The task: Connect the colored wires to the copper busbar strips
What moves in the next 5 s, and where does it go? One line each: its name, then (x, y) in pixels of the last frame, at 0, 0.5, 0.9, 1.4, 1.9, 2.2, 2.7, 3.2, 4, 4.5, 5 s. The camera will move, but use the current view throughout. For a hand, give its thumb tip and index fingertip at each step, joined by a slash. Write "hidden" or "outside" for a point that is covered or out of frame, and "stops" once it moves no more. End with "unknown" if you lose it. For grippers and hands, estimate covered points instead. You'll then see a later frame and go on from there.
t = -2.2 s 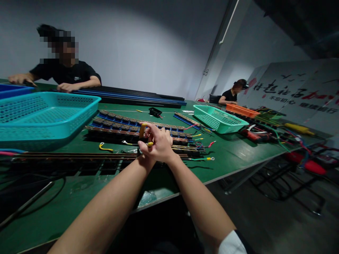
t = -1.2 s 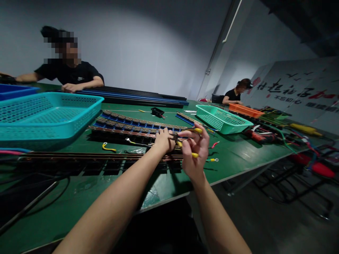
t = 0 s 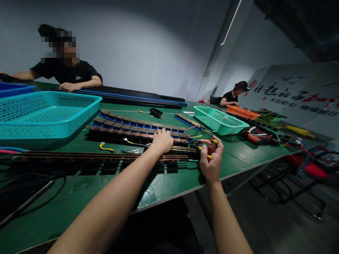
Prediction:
yellow-handled pliers: (205, 146) (201, 150) (191, 154) (203, 149) (206, 149) (204, 149) (194, 154) (204, 151) (218, 155) (219, 155) (215, 155)
right hand: (202, 147)/(212, 137) (197, 153)/(196, 144) (192, 156)/(184, 148) (200, 153)/(203, 144) (204, 152)/(212, 141) (202, 153)/(203, 145) (195, 155)/(189, 151) (201, 153)/(202, 146) (228, 156)/(231, 151) (228, 155)/(229, 148) (219, 151)/(215, 149)

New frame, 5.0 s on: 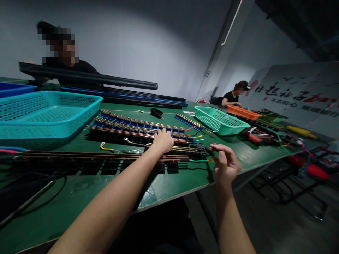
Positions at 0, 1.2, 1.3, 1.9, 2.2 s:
right hand: (220, 151)/(216, 149) (218, 153)/(212, 152) (224, 153)/(216, 152) (235, 156)/(226, 152) (223, 153)/(223, 151)

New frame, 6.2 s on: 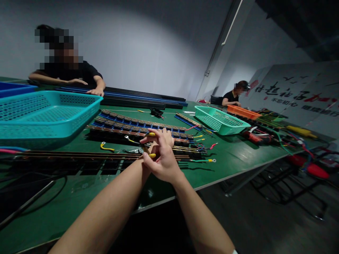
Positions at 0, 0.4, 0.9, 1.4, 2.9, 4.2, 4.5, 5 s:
yellow-handled pliers: (147, 145) (187, 141) (209, 148) (207, 148) (196, 154) (202, 149) (194, 153) (192, 153)
right hand: (144, 155)/(147, 130) (195, 148)/(207, 131) (210, 152)/(220, 141) (207, 152)/(219, 140) (193, 154)/(190, 144) (198, 151)/(202, 142) (196, 156)/(189, 146) (196, 158)/(187, 146)

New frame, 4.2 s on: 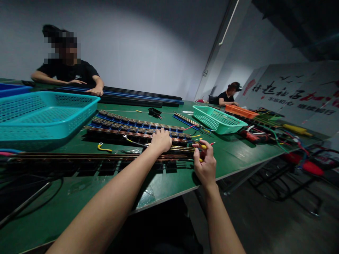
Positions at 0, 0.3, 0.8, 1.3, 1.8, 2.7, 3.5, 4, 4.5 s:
yellow-handled pliers: (200, 149) (192, 152) (190, 153) (203, 150) (205, 149) (215, 155) (215, 153) (212, 157) (203, 160)
right hand: (196, 150)/(199, 141) (194, 155)/(187, 145) (194, 157)/(185, 146) (199, 152)/(203, 145) (201, 151)/(206, 144) (218, 159)/(227, 150) (216, 155)/(221, 145) (207, 154)/(208, 150) (198, 162)/(196, 157)

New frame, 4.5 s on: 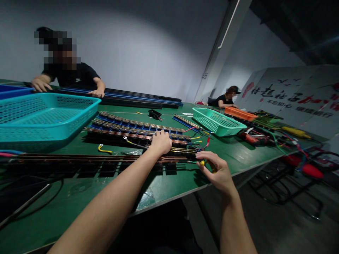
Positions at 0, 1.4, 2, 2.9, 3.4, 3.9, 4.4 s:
yellow-handled pliers: (203, 162) (215, 156) (222, 159) (205, 164) (198, 177) (206, 174) (205, 168)
right hand: (198, 164)/(196, 159) (219, 154)/(218, 150) (229, 162)/(233, 152) (213, 167)/(210, 159) (193, 183)/(188, 174) (200, 174)/(198, 168) (203, 170)/(206, 164)

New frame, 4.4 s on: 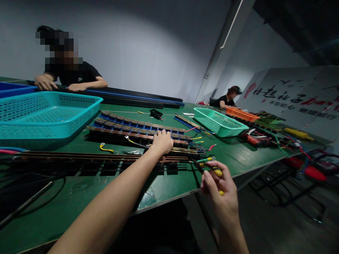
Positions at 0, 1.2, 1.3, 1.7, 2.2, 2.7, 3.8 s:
yellow-handled pliers: (207, 169) (207, 128) (208, 129) (205, 130) (203, 133) (205, 131) (197, 124)
right hand: (205, 170)/(208, 165) (208, 123)/(208, 118) (210, 124)/(209, 121) (205, 126)/(206, 122) (198, 128)/(198, 127) (207, 126)/(205, 123) (197, 120)/(197, 117)

